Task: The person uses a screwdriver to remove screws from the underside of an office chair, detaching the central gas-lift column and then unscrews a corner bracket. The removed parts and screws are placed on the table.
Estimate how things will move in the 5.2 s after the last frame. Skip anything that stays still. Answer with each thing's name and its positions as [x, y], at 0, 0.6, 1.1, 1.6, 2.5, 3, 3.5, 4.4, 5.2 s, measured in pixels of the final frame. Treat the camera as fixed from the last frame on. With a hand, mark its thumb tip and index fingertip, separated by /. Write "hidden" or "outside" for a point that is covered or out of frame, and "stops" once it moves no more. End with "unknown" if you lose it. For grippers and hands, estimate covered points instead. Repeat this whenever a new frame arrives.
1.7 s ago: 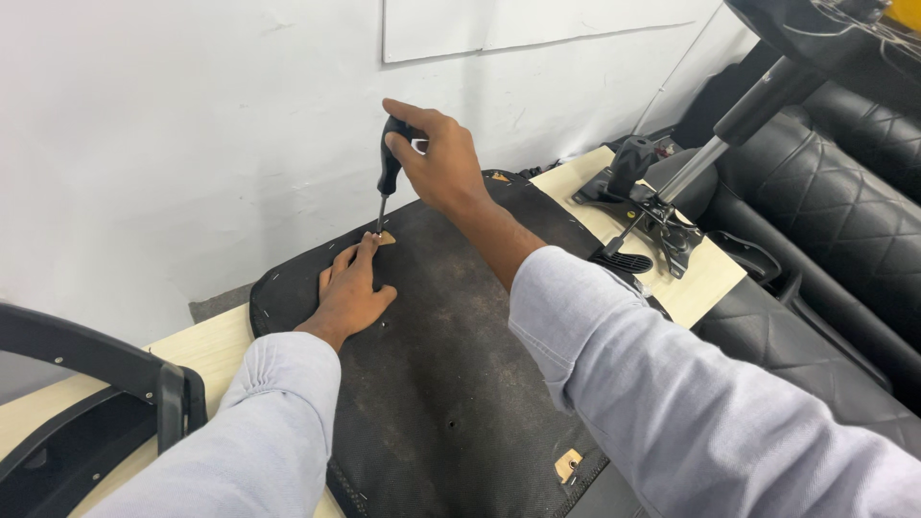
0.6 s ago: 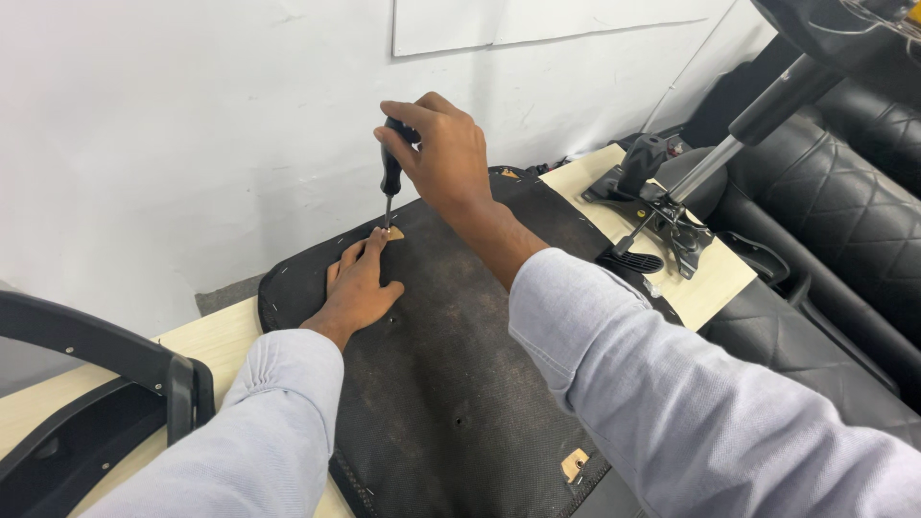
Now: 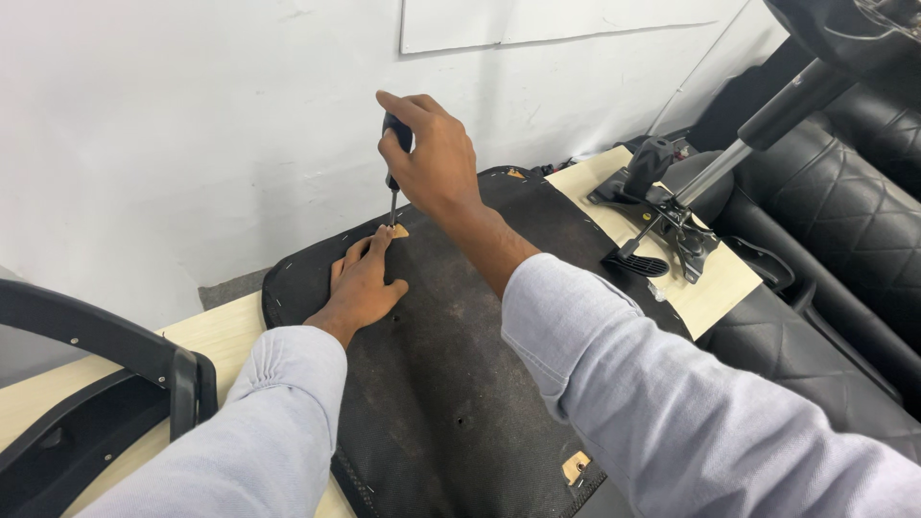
right hand: [387, 132]/[381, 94] [381, 130]/[390, 105] [377, 130]/[379, 98] [382, 124]/[381, 100] [359, 134]/[366, 116] [357, 134]/[368, 120] [361, 129]/[374, 120] [371, 136]/[377, 114] [388, 128]/[382, 96]

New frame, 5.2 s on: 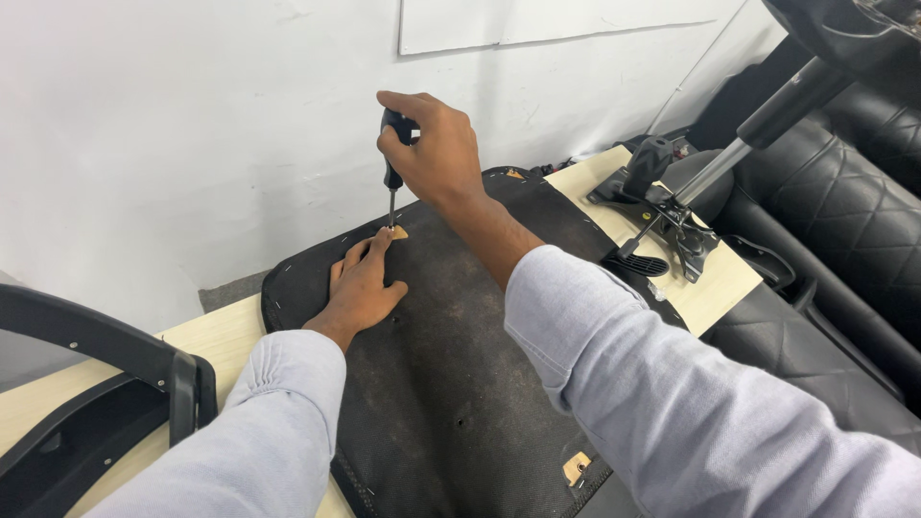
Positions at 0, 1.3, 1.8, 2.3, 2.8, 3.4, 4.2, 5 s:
right hand: [386, 127]/[380, 95] [365, 133]/[375, 104] [375, 129]/[374, 103] [372, 131]/[366, 99] [356, 138]/[363, 106] [374, 126]/[383, 102] [386, 116]/[381, 85] [375, 122]/[373, 89]

